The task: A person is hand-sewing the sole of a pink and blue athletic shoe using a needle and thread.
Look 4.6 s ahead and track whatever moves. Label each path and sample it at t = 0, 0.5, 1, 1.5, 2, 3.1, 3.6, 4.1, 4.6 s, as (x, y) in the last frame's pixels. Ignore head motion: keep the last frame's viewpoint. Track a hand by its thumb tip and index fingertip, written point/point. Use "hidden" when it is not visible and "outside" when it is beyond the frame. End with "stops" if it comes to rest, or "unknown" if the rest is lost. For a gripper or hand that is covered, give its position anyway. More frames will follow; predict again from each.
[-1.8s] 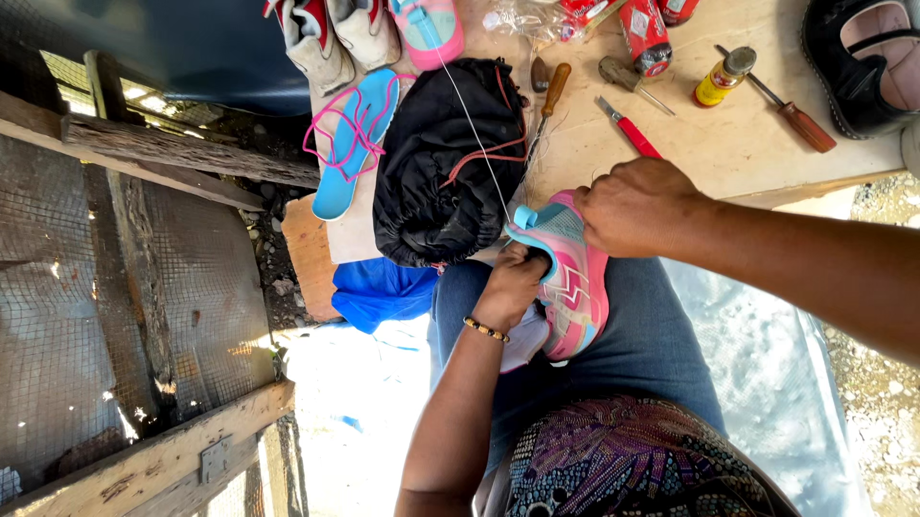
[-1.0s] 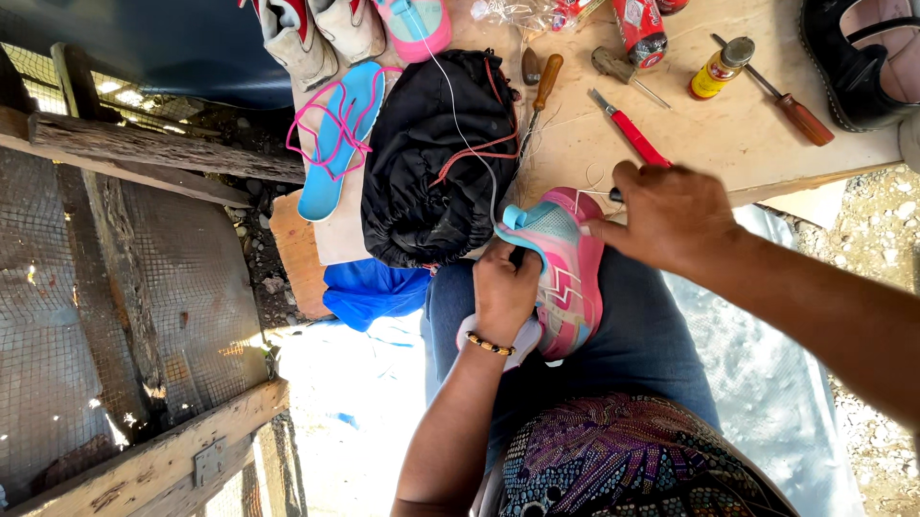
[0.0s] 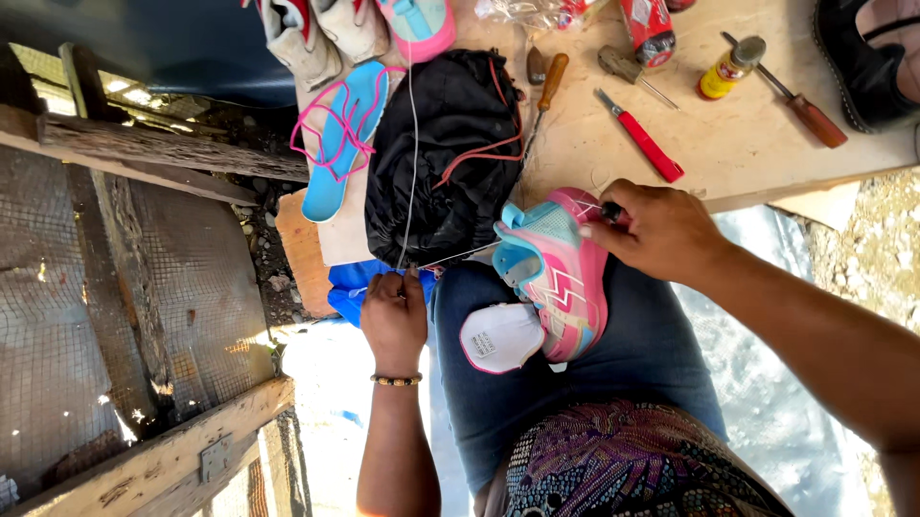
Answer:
red-handled stitching awl: (612, 211) (604, 207) (664, 228) (649, 216) (636, 207) (617, 210) (694, 181) (615, 231) (613, 232)
white sewing thread: (413, 194) (409, 195) (408, 196) (410, 183) (451, 182) (451, 184) (456, 190) (448, 175) (448, 175)
left hand: (408, 272)/(406, 297) (455, 278)/(435, 249) (494, 272)/(491, 245) (490, 255)/(484, 260) (516, 273)/(515, 260) (471, 257)/(454, 279) (509, 268)/(507, 251) (544, 258)/(546, 234) (544, 255)/(549, 234)
right hand: (588, 227)/(606, 207) (594, 209)/(584, 200) (655, 212)/(637, 215) (753, 205)/(747, 146) (606, 221)/(598, 190) (579, 226)/(610, 218) (666, 182)/(679, 167) (608, 233)/(587, 211) (608, 235)/(587, 217)

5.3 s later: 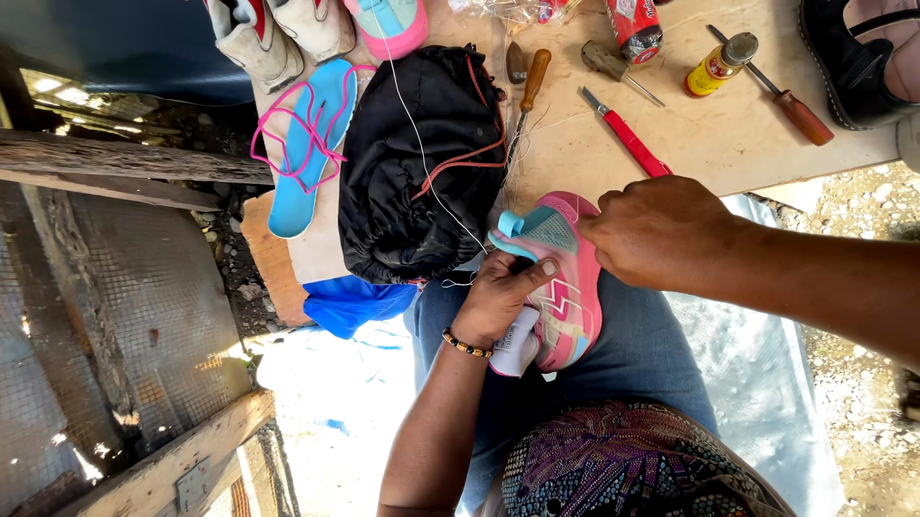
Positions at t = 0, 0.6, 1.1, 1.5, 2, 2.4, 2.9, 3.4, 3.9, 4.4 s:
white sewing thread: (431, 184) (431, 184) (431, 184) (441, 199) (438, 190) (426, 177) (426, 173) (429, 181) (429, 185) (416, 246)
left hand: (556, 262)/(557, 249) (546, 269)/(548, 252) (551, 276)/(554, 262) (478, 299)/(474, 280) (515, 277)/(520, 263) (544, 250)/(557, 246) (530, 260)/(537, 261) (538, 252)/(536, 243) (524, 259)/(528, 259) (358, 267)/(357, 291)
right hand: (598, 241)/(605, 235) (589, 235)/(584, 225) (582, 240)/(568, 229) (590, 242)/(590, 225) (587, 235)/(590, 230) (594, 240)/(600, 227) (589, 234)/(606, 218) stops

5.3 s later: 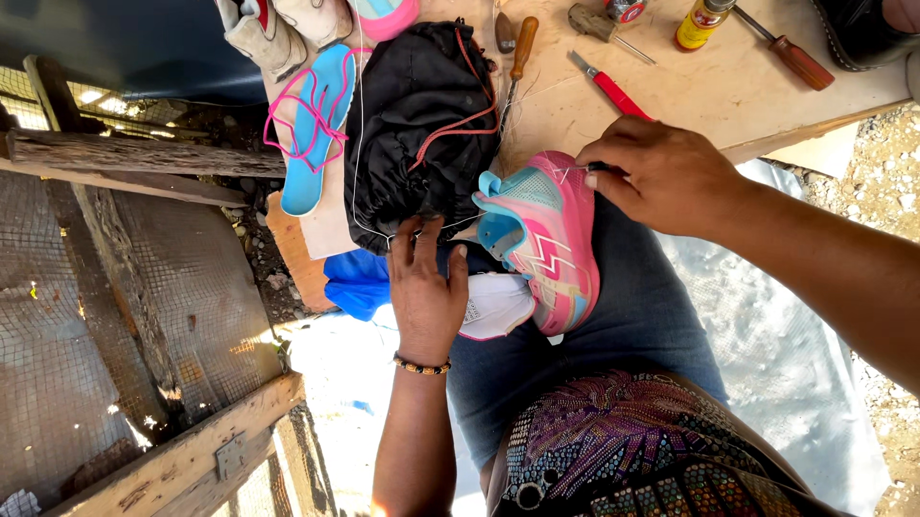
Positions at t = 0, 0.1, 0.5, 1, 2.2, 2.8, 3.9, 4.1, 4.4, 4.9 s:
red-handled stitching awl: (598, 167) (608, 165) (604, 169) (599, 169) hidden (668, 220) (628, 181) (654, 206) (642, 206) (597, 182)
white sewing thread: (354, 201) (353, 202) (355, 197) (354, 196) (353, 202) (353, 203) (465, 143) (464, 129) (464, 136) (453, 158)
left hand: (460, 248)/(442, 220) (470, 244)/(457, 266) (465, 244)/(450, 275) (466, 245)/(453, 271) (482, 250)/(477, 235) (489, 243)/(480, 222) (462, 247)/(466, 260) (507, 240)/(504, 224) (515, 238)/(511, 225) (478, 236)/(459, 249)
right hand: (589, 177)/(585, 161) (596, 173)/(594, 156) (607, 174)/(602, 159) (599, 176)/(592, 158) (603, 168)/(586, 161) (643, 201)/(628, 197) (609, 183)/(605, 190) (635, 164)/(646, 194) (627, 159)/(603, 167) (556, 198)/(597, 181)

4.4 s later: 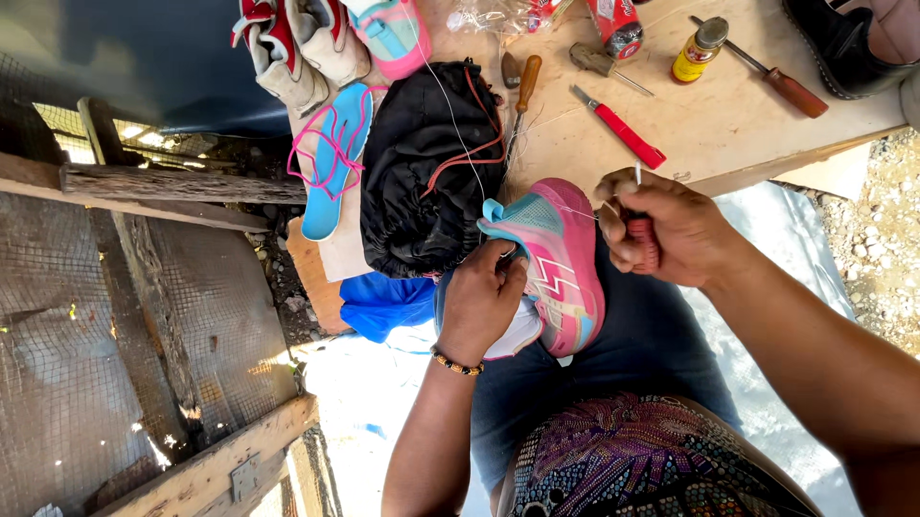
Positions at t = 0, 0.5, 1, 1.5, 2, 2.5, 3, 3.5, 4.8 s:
red-handled stitching awl: (641, 233) (599, 209) (590, 207) (674, 187) (596, 227) (592, 225) hidden hidden (587, 217)
white sewing thread: (473, 167) (463, 187) (407, 207) (389, 202) stops
left hand: (521, 262)/(517, 250) (486, 261)/(468, 273) (422, 267)/(414, 292) (474, 271)/(465, 262) (531, 254)/(535, 240) (532, 254)/(536, 236) (548, 249)/(548, 238) (552, 251)/(544, 253) (508, 260)/(492, 216)
right hand: (625, 189)/(603, 196) (560, 224)/(600, 208) (557, 224)/(594, 214) (653, 195)/(638, 175) (590, 232)/(569, 209) (591, 227)/(571, 213) (591, 227)/(603, 230) (585, 222)/(581, 216) (584, 221)/(589, 207)

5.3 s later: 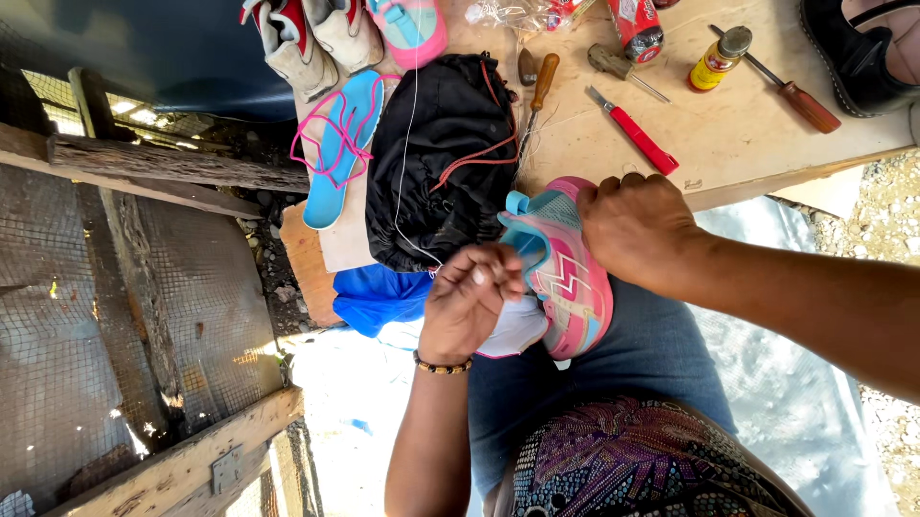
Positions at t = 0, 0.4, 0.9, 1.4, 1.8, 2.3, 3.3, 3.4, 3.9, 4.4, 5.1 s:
red-handled stitching awl: hidden hidden hidden hidden (629, 191) (615, 206) (617, 198) (646, 216) (659, 223) (675, 230) (611, 206)
white sewing thread: (398, 198) (413, 191) (448, 180) (443, 175) (448, 175) (451, 179) (420, 192) (421, 191) (435, 180) (437, 184) (440, 193)
left hand: (485, 271)/(499, 269) (495, 266)/(496, 261) (532, 248)/(541, 241) (539, 241)/(549, 238) (534, 239)/(536, 227) (522, 245)/(521, 243) (451, 251)/(444, 276) (453, 251)/(447, 274) (505, 259)/(500, 249) (544, 252)/(526, 243) (462, 260)/(449, 285)
right hand: (597, 222)/(606, 217) (589, 222)/(612, 211) (584, 219)/(615, 211) (596, 225)/(615, 201) (591, 234)/(640, 192) (577, 234)/(608, 202) (611, 205)/(599, 195) (633, 208)/(620, 210) (769, 172)/(790, 180) (662, 188)/(671, 225) (573, 218)/(608, 207)

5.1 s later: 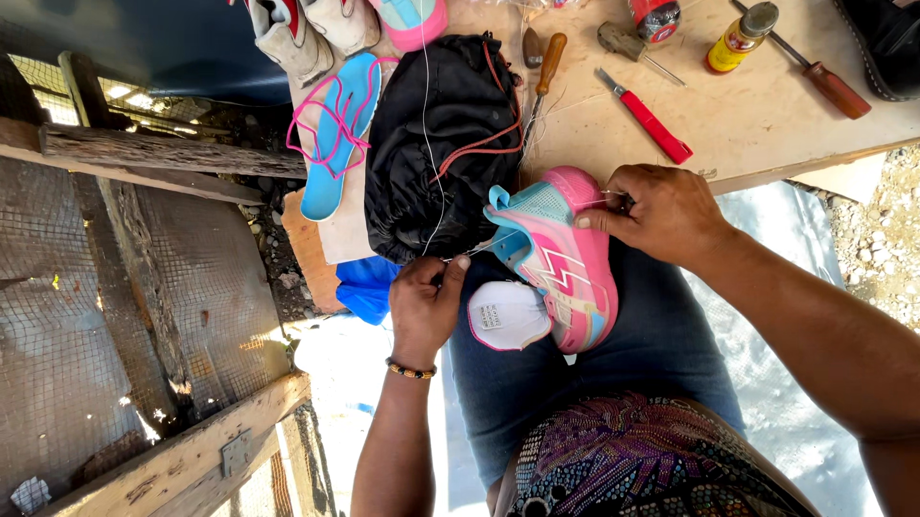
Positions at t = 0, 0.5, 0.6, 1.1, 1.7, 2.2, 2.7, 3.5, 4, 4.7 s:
red-handled stitching awl: (620, 201) (654, 217) (626, 230) (616, 222) hidden hidden hidden hidden hidden (656, 176)
white sewing thread: (440, 187) (446, 171) (446, 171) (446, 171) (446, 171) (446, 171) (446, 171) (449, 174) (469, 137) (475, 141)
left hand: (463, 258)/(450, 282) (548, 251)/(543, 251) (556, 244)/(560, 233) (549, 244)/(557, 225) (567, 237)/(564, 230) (564, 243)/(557, 243) (560, 247)/(563, 243) (477, 267)/(480, 265) (565, 227)/(573, 212) (542, 231)/(552, 226)
right hand: (578, 214)/(616, 202) (653, 217)/(630, 185) (618, 242)/(600, 207) (618, 228)/(593, 205) (614, 226)/(617, 223) (610, 215)/(611, 202) (600, 210)/(589, 196) (597, 220)/(604, 204) (602, 221)/(601, 193) (610, 218)/(678, 163)

